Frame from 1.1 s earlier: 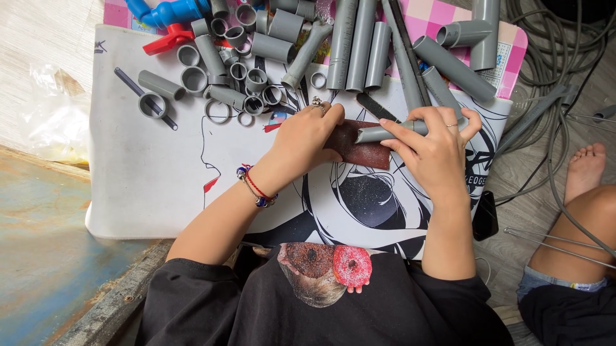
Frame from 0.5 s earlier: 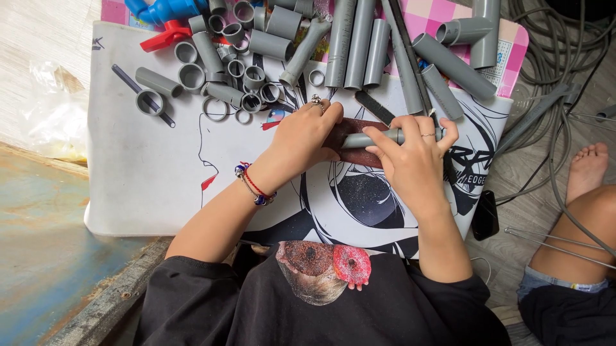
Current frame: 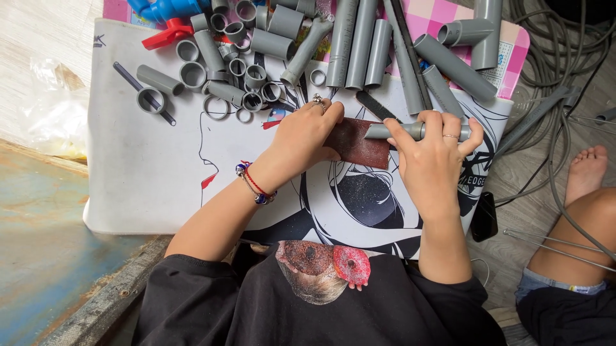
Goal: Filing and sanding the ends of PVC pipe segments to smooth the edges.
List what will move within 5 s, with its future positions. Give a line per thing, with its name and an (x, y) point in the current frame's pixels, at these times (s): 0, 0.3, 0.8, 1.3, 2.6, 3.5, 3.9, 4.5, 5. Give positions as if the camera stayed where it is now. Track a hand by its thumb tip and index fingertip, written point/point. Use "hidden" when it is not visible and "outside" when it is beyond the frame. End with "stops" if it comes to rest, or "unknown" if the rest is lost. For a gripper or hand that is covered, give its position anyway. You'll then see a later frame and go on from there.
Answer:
gray PVC pipe segment: (418, 132) (389, 146) (388, 150) (387, 152) (379, 164) (383, 163) (397, 156) (376, 169) (402, 151)
left hand: (334, 158)/(338, 119) (332, 158)/(337, 120) (334, 160)/(339, 120) (335, 163)/(340, 122) (338, 153)/(339, 138) (330, 165)/(345, 116) stops
right hand: (391, 132)/(391, 121) (365, 148)/(362, 137) (365, 152)/(360, 142) (363, 151)/(360, 142) (432, 193)/(399, 156) (389, 160)/(381, 179) (404, 151)/(400, 170) (377, 163)/(372, 184) (411, 145)/(404, 164)

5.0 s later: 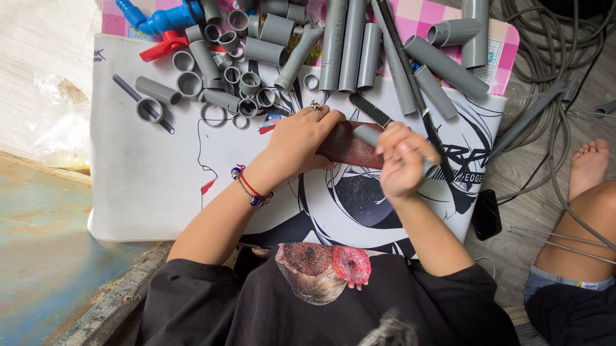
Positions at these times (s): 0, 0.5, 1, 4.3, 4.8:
gray PVC pipe segment: (395, 151) (385, 154) (381, 151) (360, 134) (363, 128)
left hand: (326, 168)/(336, 119) (347, 149)/(338, 111) outside outside unknown
right hand: (403, 144)/(397, 163) (392, 145)/(387, 168) (381, 140)/(379, 164) (348, 171)/(348, 134) (435, 143)/(448, 138)

